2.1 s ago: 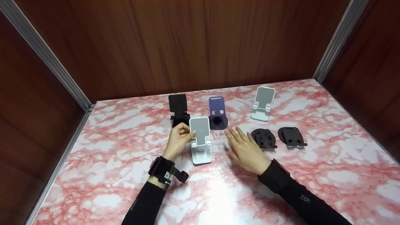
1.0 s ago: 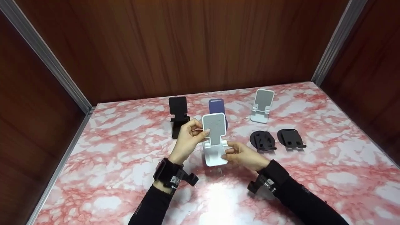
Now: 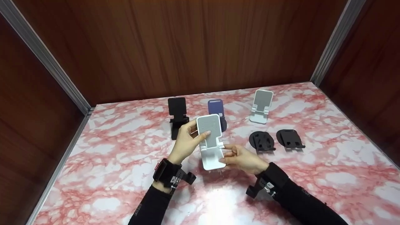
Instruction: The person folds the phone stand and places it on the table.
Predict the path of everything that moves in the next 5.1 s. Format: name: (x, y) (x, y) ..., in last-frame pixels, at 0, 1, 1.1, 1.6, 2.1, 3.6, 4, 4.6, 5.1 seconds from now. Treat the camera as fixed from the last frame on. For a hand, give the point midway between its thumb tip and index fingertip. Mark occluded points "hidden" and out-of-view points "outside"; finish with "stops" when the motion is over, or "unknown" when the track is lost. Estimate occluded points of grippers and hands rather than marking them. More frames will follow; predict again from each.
white folding phone stand: (211, 142) (210, 145) (210, 146) (212, 147) (220, 145) (220, 140) stops
left hand: (212, 125) (211, 126) (211, 126) (211, 128) (220, 136) (214, 131) (214, 135) stops
right hand: (221, 153) (221, 154) (220, 154) (222, 152) (227, 147) (230, 138) stops

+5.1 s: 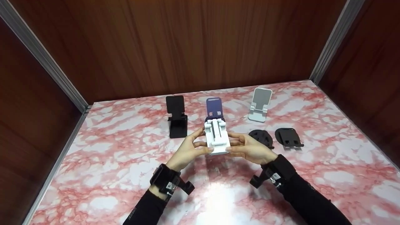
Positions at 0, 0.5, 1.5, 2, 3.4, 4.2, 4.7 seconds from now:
white folding phone stand: (217, 136) (217, 136) (217, 137) (219, 136) (236, 142) stops
right hand: (228, 138) (228, 139) (227, 141) (230, 139) (247, 141) (245, 143) (245, 138)

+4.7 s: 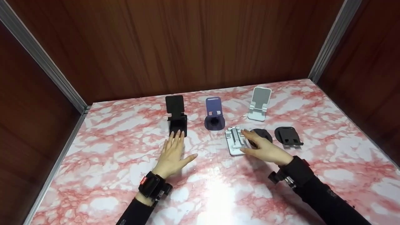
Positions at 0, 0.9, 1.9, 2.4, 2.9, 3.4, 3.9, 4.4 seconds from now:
white folding phone stand: (259, 104) (259, 104) (259, 104) (260, 105) (259, 106) (254, 101) (244, 108) (229, 120)
right hand: (244, 137) (260, 117) (270, 95) (272, 99) (271, 100) (267, 95) (257, 99) (242, 111)

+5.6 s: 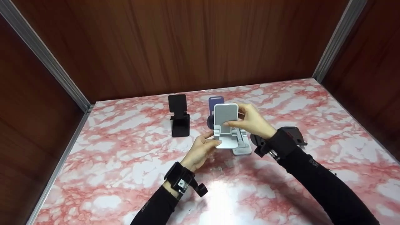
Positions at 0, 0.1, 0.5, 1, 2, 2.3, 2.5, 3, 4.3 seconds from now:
white folding phone stand: (226, 126) (226, 126) (227, 126) (227, 128) (222, 128) (221, 128) (219, 127) stops
left hand: (222, 134) (222, 134) (223, 134) (223, 134) (216, 124) (217, 126) (215, 125) (213, 125) (214, 131)
right hand: (227, 116) (226, 116) (227, 116) (228, 113) (223, 120) (222, 123) (221, 123) (231, 115) (230, 128)

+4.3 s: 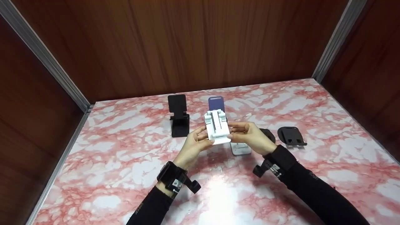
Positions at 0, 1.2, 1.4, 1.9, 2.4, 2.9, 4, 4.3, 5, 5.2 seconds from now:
white folding phone stand: (217, 126) (217, 135) (218, 138) (217, 141) (216, 143) stops
purple phone stand: (216, 104) (216, 104) (216, 104) (216, 104) (216, 104) (216, 104) (216, 104) (216, 104) (216, 104) (212, 115)
left hand: (214, 131) (215, 139) (216, 140) (216, 141) (214, 143) (213, 147) (208, 135) (204, 135) unknown
right hand: (230, 128) (233, 132) (238, 128) (240, 128) (240, 130) (240, 131) (238, 129) (233, 119) (228, 104) (226, 105)

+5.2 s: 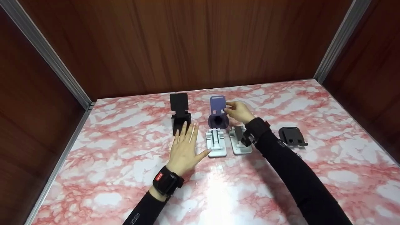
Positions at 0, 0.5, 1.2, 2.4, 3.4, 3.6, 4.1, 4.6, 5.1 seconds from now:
purple phone stand: (218, 112) (219, 114) (218, 108) (201, 124) (202, 130) (202, 130) (205, 129) (203, 131) (203, 133)
right hand: (228, 104) (229, 110) (226, 104) (212, 121) (212, 126) (212, 125) (212, 125) (210, 129) (211, 132)

